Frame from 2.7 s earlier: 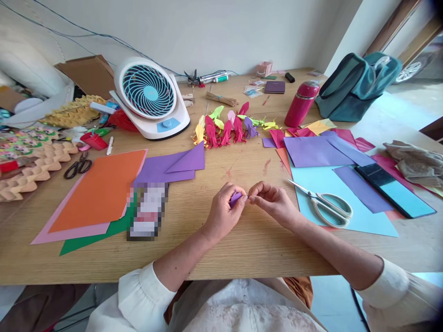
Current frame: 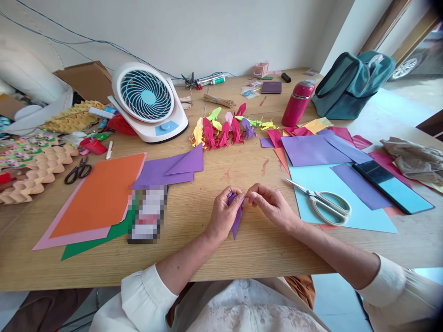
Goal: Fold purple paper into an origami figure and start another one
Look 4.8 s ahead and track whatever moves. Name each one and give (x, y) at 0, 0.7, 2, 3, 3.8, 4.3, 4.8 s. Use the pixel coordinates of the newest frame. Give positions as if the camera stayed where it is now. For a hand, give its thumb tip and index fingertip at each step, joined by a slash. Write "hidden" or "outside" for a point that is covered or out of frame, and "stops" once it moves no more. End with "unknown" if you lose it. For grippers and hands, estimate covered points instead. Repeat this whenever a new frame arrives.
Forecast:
purple origami figure: (236, 208) (241, 209) (245, 190) (242, 190) (238, 183) (239, 186) (231, 184)
left hand: (247, 193)/(243, 200) (247, 192)/(247, 199) (248, 194)/(244, 196) (244, 189)/(244, 192) (244, 190)/(238, 198) (248, 197)/(241, 200) (242, 191)/(237, 192)
right hand: (250, 193)/(248, 202) (252, 188)/(252, 198) (249, 194)/(249, 199) (251, 188)/(246, 197) (246, 199)/(251, 203) (243, 203)/(250, 208) (242, 205)/(247, 211)

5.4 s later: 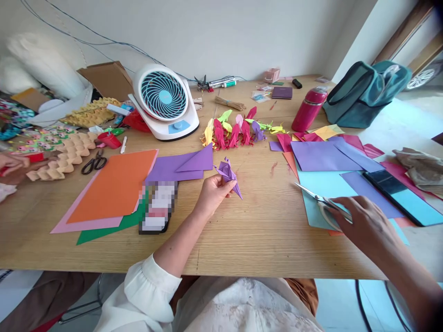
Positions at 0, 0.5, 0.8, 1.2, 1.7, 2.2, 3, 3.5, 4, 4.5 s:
purple origami figure: (228, 174) (230, 164) (231, 158) (234, 155) stops
white-handled scissors: (325, 203) (303, 201) (270, 216) (269, 218) stops
left hand: (239, 181)/(235, 184) (243, 172)/(236, 174) (242, 168)/(236, 168) (243, 165)/(240, 167) stops
right hand: (329, 209)/(329, 202) (305, 210)/(301, 209) (267, 227)/(267, 234) (269, 230)/(270, 239) (269, 232)/(270, 240) (268, 231)/(271, 242) (266, 231)/(271, 240) (268, 230)/(271, 240) stops

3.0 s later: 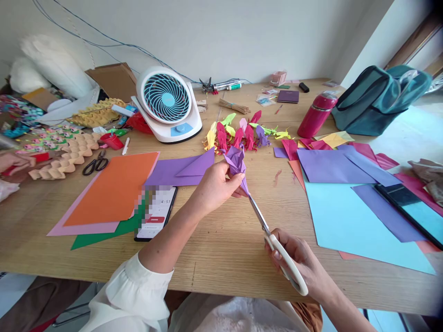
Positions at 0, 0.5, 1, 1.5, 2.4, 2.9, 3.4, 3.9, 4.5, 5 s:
purple origami figure: (237, 165) (237, 165) (238, 166) (238, 165) (240, 167) (240, 168) (240, 169) (242, 172) (244, 174) (247, 175)
left hand: (247, 176)/(243, 176) (247, 176)/(243, 177) (248, 176)/(244, 176) (246, 177)/(243, 176) (249, 179)/(245, 179) (250, 179)/(246, 183) (254, 181)/(249, 185) (254, 183)/(249, 189) (257, 186)/(251, 191) (260, 179)/(250, 185)

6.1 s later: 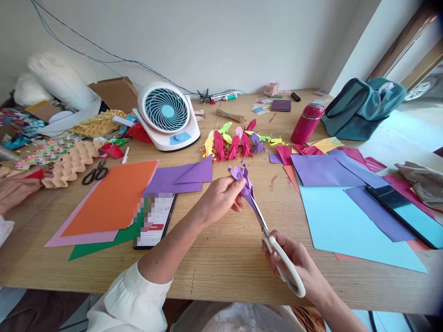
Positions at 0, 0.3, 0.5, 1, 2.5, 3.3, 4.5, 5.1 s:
left hand: (249, 178)/(243, 197) (247, 179)/(241, 199) (248, 181)/(240, 200) (248, 183)/(245, 203) (250, 184)/(247, 204) (253, 185)/(250, 203) (252, 186)/(246, 207) (249, 187)/(243, 205)

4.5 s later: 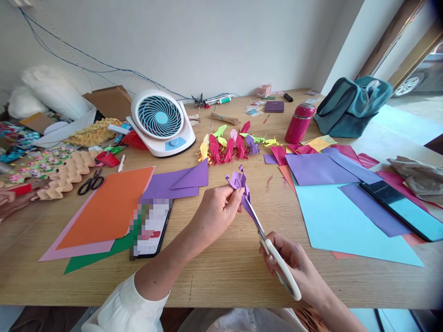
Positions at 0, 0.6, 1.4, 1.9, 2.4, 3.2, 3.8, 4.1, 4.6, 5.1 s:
purple origami figure: (242, 188) (241, 187) (241, 188) (235, 183) (232, 204) (247, 230) (246, 238) stops
white-handled scissors: (268, 243) (267, 243) (267, 243) (302, 233) (328, 218) (333, 220) stops
left hand: (245, 189)/(240, 210) (242, 190)/(237, 208) (242, 189)/(237, 208) (241, 181)/(234, 197) (236, 200)/(234, 212) (252, 228)/(245, 246) (246, 253)/(255, 247) stops
right hand: (265, 254)/(268, 262) (264, 252)/(268, 262) (264, 252)/(269, 262) (303, 250)/(304, 246) (327, 223)/(330, 217) (264, 247)/(255, 246) (263, 259)/(255, 257) (261, 252)/(258, 255) (256, 251)/(256, 253) (257, 251)/(258, 255)

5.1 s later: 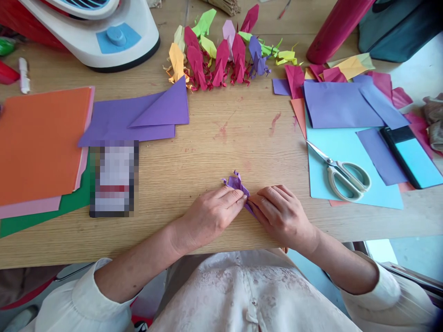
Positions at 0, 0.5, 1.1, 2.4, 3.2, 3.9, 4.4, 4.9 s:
purple origami figure: (239, 187) (238, 187) (239, 187) (239, 189) (245, 184) (241, 176) (243, 176) (245, 185)
left hand: (238, 207)/(248, 199) (237, 208)/(250, 200) (234, 209)/(247, 200) (237, 212)/(246, 202) (251, 228)/(250, 208) (230, 202)/(234, 192) (231, 197)/(239, 189) (239, 207)/(240, 205)
right hand: (252, 203)/(251, 207) (253, 193)/(258, 198) (260, 190)/(260, 196) (261, 208)/(253, 203) (267, 203)/(255, 202) (258, 196)/(243, 194) (255, 187)/(241, 188) (254, 198)/(242, 198)

